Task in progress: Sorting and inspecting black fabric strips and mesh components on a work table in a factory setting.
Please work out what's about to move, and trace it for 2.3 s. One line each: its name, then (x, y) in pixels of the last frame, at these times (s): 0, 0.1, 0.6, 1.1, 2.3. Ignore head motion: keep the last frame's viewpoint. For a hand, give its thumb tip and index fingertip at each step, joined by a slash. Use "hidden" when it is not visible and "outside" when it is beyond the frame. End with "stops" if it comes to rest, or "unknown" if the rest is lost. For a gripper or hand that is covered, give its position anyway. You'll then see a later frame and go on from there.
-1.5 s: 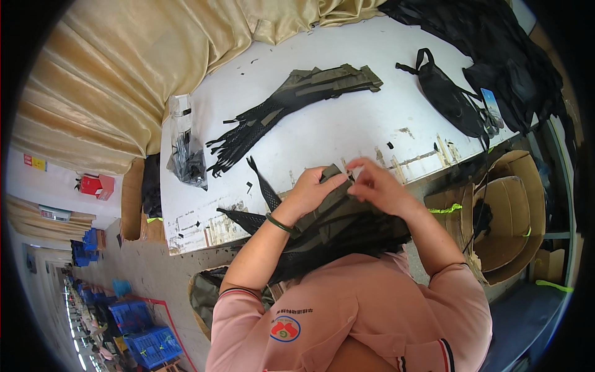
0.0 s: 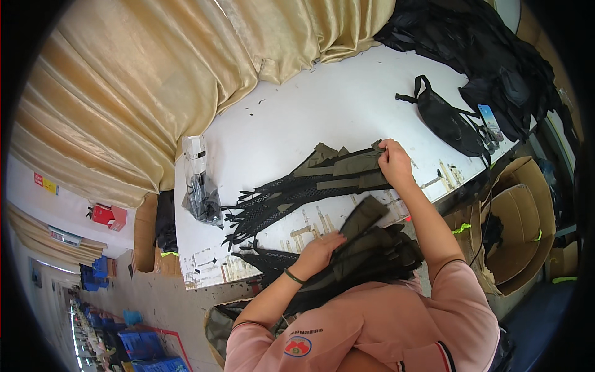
olive fabric strip with black mesh: (342, 240) (341, 260) (335, 249) (343, 256) (342, 256)
left hand: (337, 251)/(344, 236) (335, 258)/(346, 251) (360, 211)/(352, 208) (370, 221)/(356, 214) (363, 213)/(365, 204)
right hand: (387, 156)/(385, 148) (389, 166)/(387, 155) (368, 213)/(367, 196) (369, 208)/(367, 203) (384, 210)/(377, 200)

